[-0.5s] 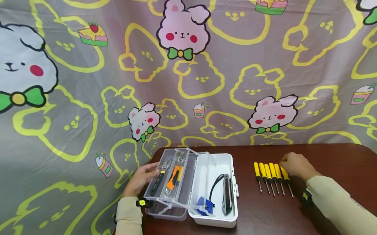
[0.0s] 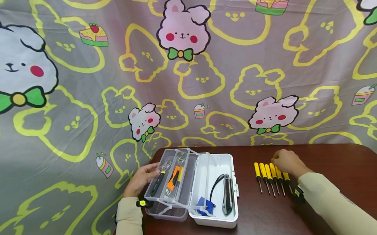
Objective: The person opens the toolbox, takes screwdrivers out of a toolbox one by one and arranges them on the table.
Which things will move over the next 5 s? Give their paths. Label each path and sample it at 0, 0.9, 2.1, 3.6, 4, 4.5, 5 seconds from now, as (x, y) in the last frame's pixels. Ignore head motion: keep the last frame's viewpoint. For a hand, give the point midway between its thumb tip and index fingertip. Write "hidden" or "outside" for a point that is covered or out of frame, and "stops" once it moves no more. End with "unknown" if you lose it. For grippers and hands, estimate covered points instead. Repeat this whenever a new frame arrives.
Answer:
right hand: (273, 162) (252, 159) (229, 160) (206, 160) (201, 160) (195, 162) (189, 167)

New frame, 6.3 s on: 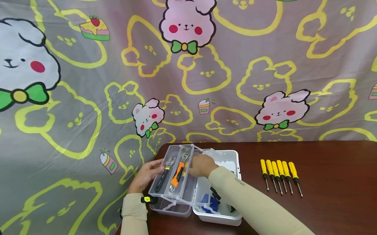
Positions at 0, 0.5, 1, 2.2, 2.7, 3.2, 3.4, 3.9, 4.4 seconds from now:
yellow and black screwdriver: (184, 174) (189, 173) (190, 171) (200, 177) (201, 177) (200, 179) stops

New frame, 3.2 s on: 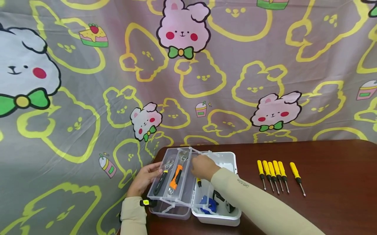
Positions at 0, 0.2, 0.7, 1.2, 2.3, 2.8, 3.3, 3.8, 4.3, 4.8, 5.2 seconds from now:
yellow and black screwdriver: (199, 180) (197, 181) (197, 181) (198, 181) (191, 182) (195, 179) (196, 174) (197, 173) (198, 170) (202, 167) (208, 165)
right hand: (194, 171) (194, 173) (195, 174) (195, 175) (191, 180) (194, 176) (194, 171) (195, 168) (194, 162) (198, 158) (204, 156)

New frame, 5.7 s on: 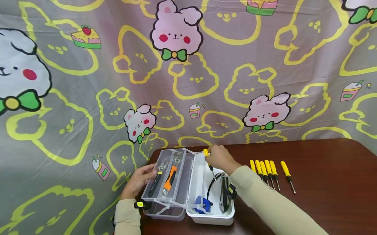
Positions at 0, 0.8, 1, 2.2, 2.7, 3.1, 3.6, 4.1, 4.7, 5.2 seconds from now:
yellow and black screwdriver: (210, 164) (223, 161) (227, 161) (240, 161) (244, 164) (250, 164) (257, 165) (264, 165) (276, 168) (280, 169)
right hand: (207, 157) (220, 155) (224, 155) (237, 153) (242, 155) (247, 157) (255, 159) (263, 159) (274, 163) (279, 164)

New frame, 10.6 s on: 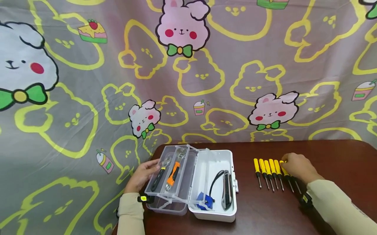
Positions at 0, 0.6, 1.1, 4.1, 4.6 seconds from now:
right hand: (283, 164) (270, 164) (261, 163) (232, 174) (232, 175)

